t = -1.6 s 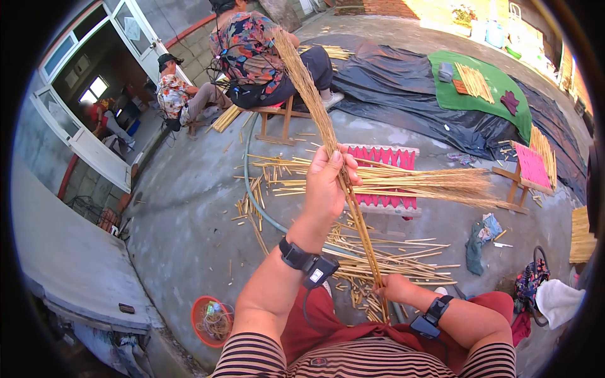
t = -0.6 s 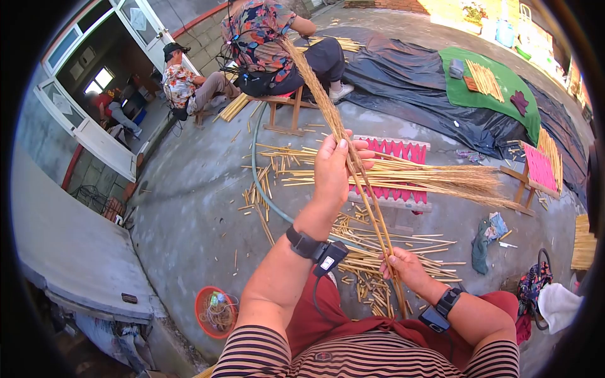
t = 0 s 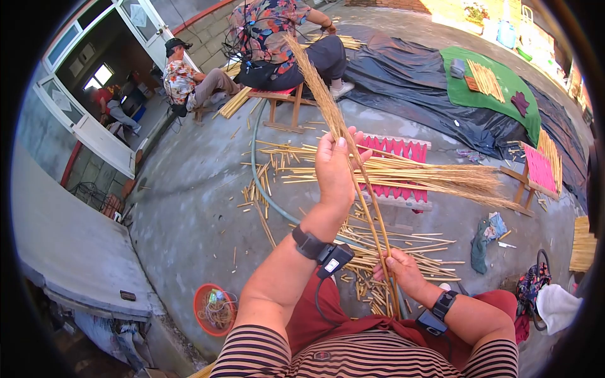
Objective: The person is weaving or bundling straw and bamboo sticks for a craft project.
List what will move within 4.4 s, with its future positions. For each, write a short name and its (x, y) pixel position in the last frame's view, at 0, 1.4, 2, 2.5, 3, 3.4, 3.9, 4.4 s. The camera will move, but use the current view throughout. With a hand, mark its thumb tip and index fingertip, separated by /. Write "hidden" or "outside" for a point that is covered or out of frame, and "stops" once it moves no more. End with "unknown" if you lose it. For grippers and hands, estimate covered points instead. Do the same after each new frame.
small bunch of long straw stalks with feathery tips: (354, 165) (327, 176) (356, 163) (367, 160) (366, 161) (341, 166) (370, 192) (331, 172)
left hand: (343, 138)/(347, 131) (294, 129)/(300, 126) (351, 145)/(356, 138) (367, 154)/(369, 141) (365, 151)/(368, 146) (328, 139)/(331, 137) (349, 147)/(358, 156) (294, 123)/(296, 131)
right hand: (388, 258)/(379, 258) (390, 254)/(381, 259) (397, 246)/(387, 249) (401, 248)/(391, 251) (401, 247)/(388, 249) (392, 250)/(383, 249) (391, 237)/(380, 241) (406, 216)/(381, 240)

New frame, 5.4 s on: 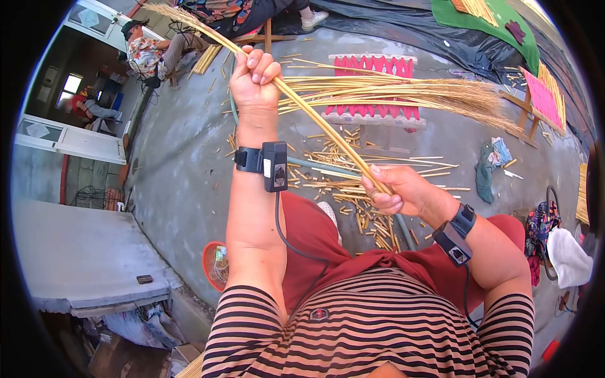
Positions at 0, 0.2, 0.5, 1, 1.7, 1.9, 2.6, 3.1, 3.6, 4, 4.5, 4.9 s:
small bunch of long straw stalks with feathery tips: (269, 76) (265, 75) (273, 74) (285, 87) (284, 42) (255, 38) (259, 69) (294, 99) (320, 91) (393, 80) (421, 48) (548, 75)
left hand: (236, 51)/(247, 51) (230, 49)/(240, 49) (244, 58)/(260, 51) (252, 54)/(258, 55) (293, 42)/(301, 40) (264, 40)/(274, 37) (249, 61)/(259, 58) (247, 69)/(254, 73) (263, 49)/(270, 53) (332, 17)/(342, 22) outside (544, 50)/(543, 63)
right hand: (373, 166)/(370, 187) (370, 173)/(371, 191) (382, 155)/(391, 157) (374, 151)/(355, 168) (378, 167)/(376, 185) (376, 180)/(375, 195) (379, 190)/(381, 205) (413, 192)/(416, 194) (423, 207)/(426, 204) (446, 193)/(449, 192) (460, 183)/(464, 178) (528, 163)/(519, 161)

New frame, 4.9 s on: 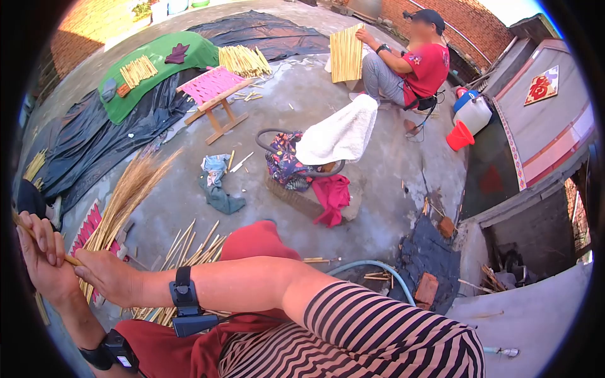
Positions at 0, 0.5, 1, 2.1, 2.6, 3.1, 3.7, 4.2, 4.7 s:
small bunch of long straw stalks with feathery tips: (33, 234) (38, 163) (118, 242) (79, 196) (68, 209) (79, 282) (39, 176) hidden (78, 348)
right hand: (79, 270)/(85, 267) (68, 220)/(79, 224) (127, 104)/(122, 117) (82, 176)/(77, 197) (65, 208)/(62, 226) (58, 225)/(59, 242) (45, 218)/(46, 206) (67, 319)/(64, 310) (107, 340)/(107, 337)

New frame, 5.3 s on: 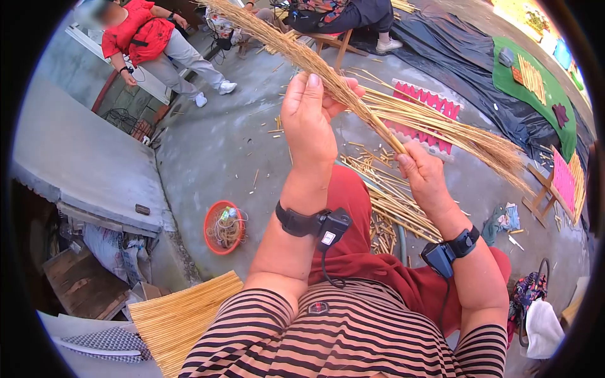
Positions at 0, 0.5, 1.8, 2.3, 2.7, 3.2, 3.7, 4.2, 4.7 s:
small bunch of long straw stalks with feathery tips: (389, 138) (388, 148) (359, 160) (385, 158) (397, 165) (397, 165) (402, 162) (401, 150) (397, 131)
left hand: (311, 74)/(332, 72) (328, 81)/(328, 75) (336, 136)/(335, 133) (354, 120)/(365, 121) (225, 93)/(234, 92) (332, 127)/(332, 125) (334, 123)/(339, 128) (280, 118)/(287, 117) (413, 115)/(414, 121)
right hand: (400, 157)/(401, 158) (400, 165)/(398, 171) (380, 175)/(381, 166) (392, 164)/(389, 172) (405, 177)/(403, 184) (402, 174)/(401, 179) (405, 169)/(404, 174) (403, 159)/(404, 165) (396, 163)/(397, 143)

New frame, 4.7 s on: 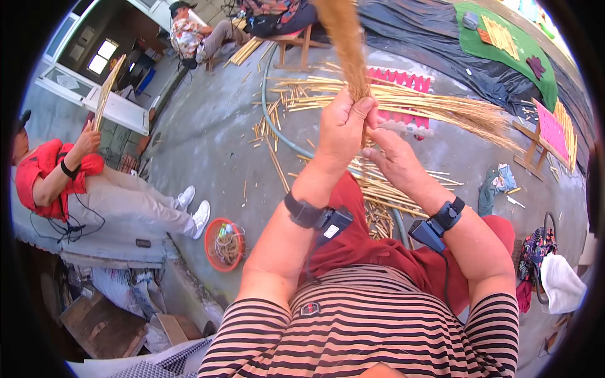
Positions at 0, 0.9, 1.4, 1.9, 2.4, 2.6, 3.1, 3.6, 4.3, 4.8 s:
small bunch of long straw stalks with feathery tips: (361, 118) (352, 154) (370, 169) (336, 171) (350, 176) (341, 173) (359, 172) (362, 165) (364, 164) (365, 139)
left hand: (371, 99)/(374, 105) (339, 166)/(341, 177) (354, 186)/(362, 195) (329, 189)/(331, 204) (333, 190)/(336, 202) (336, 187)/(337, 198) (363, 156)/(362, 148) (366, 125)/(370, 132) (371, 130)/(371, 134) (371, 133)/(374, 137)
right hand: (368, 150)/(365, 130) (406, 101)/(401, 102) (397, 116)/(396, 118) (447, 76)/(440, 82) (411, 97)/(409, 106) (410, 96)/(395, 97) (384, 118)/(379, 118) stops

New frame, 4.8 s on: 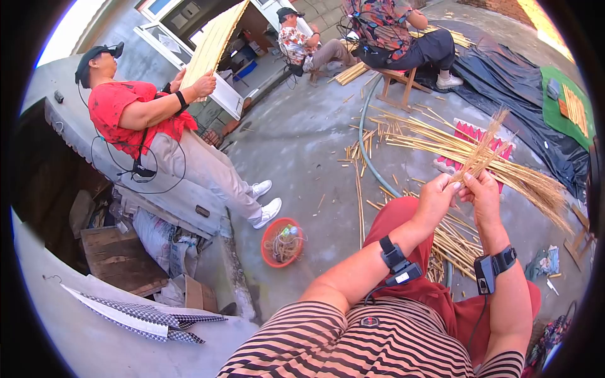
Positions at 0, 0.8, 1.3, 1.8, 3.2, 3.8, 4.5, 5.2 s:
small bunch of long straw stalks with feathery tips: (452, 187) (421, 190) (449, 200) (435, 198) (354, 248) (355, 242) (352, 228) (352, 228)
left hand: (457, 184)/(459, 188) (434, 176)/(433, 181) (500, 119)/(504, 117) (390, 224)/(388, 232) (361, 269)/(358, 271) (358, 254)/(355, 254) (356, 230)/(354, 232) (356, 232)/(354, 232)
right hand: (468, 175)/(464, 173) (487, 175)/(484, 168) (433, 201)/(431, 204) (449, 183)/(443, 183) (445, 202)/(442, 202) (442, 209)/(440, 209) (443, 216)/(443, 215) (446, 219)/(444, 218)

